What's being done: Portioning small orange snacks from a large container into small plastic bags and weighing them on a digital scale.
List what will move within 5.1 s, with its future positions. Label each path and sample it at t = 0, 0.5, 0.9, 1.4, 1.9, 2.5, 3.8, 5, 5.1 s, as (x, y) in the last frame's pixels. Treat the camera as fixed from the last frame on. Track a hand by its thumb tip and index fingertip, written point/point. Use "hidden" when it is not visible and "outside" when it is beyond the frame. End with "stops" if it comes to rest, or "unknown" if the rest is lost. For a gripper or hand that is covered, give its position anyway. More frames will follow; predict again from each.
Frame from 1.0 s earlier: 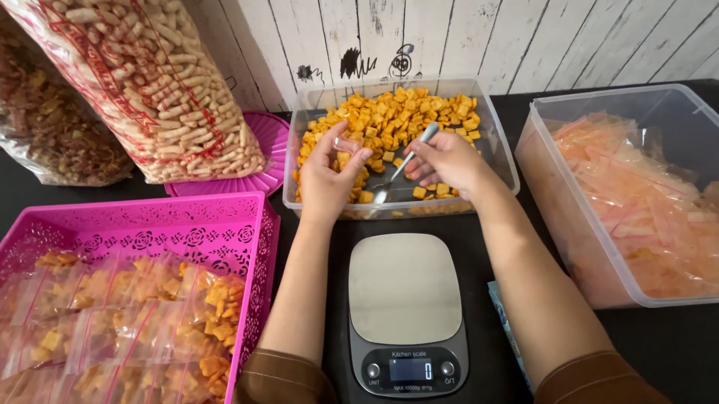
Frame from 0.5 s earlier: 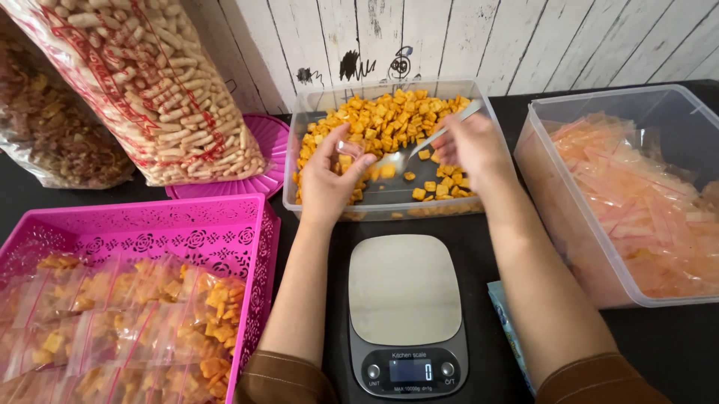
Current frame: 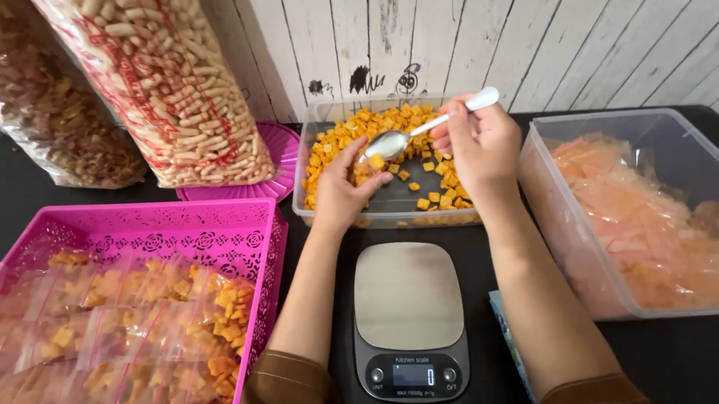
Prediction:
metal spoon: (430, 125) (423, 132) (429, 138) (437, 160) (425, 190) stops
small clear zip bag: (366, 171) (369, 177) (371, 175) (361, 178) (399, 250) (404, 288) (391, 290) (49, 275) hidden
left hand: (396, 179)/(367, 133) (398, 183)/(374, 141) (398, 187)/(376, 142) (343, 149)/(361, 134) (419, 224)/(411, 213) (362, 256)/(356, 248) (380, 277)/(378, 282) (124, 242)/(81, 249) (85, 257)/(78, 247)
right hand: (452, 105)/(444, 111) (445, 112)/(433, 120) (454, 113)/(443, 122) (454, 143)/(449, 151) (416, 240)/(418, 211) (442, 255)/(435, 239) (472, 246)/(466, 234) (483, 238)/(480, 226) (483, 241)/(479, 229)

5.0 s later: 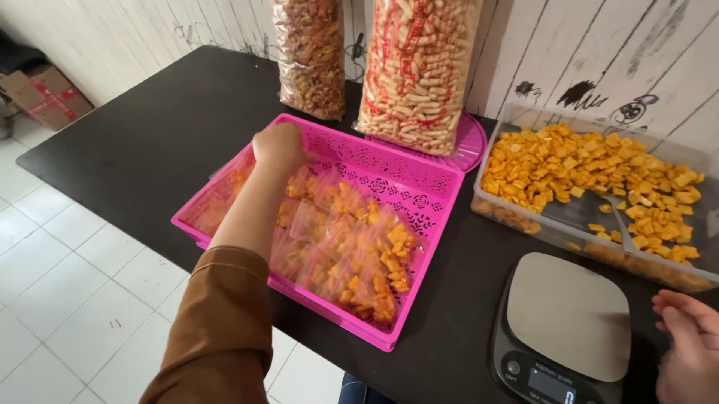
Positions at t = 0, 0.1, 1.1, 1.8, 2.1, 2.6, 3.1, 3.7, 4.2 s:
small clear zip bag: (273, 164) hidden hidden hidden (290, 152) stops
small clear zip bag: hidden hidden hidden hidden outside (603, 206) (590, 190) (597, 196) (560, 181)
left hand: (323, 161)/(295, 154) (292, 162)/(288, 152) (541, 222)/(547, 212) (533, 227)/(538, 217) (535, 226)/(540, 212) (608, 204)/(606, 188) (584, 183)/(579, 180) (608, 228)/(612, 155) (583, 187)/(572, 160)
right hand: (668, 304)/(668, 290) (669, 307)/(669, 292) (683, 301)/(684, 287) outside outside (637, 191)/(630, 163) (612, 186)/(615, 164) (612, 197)/(598, 184) (618, 240)/(603, 223)

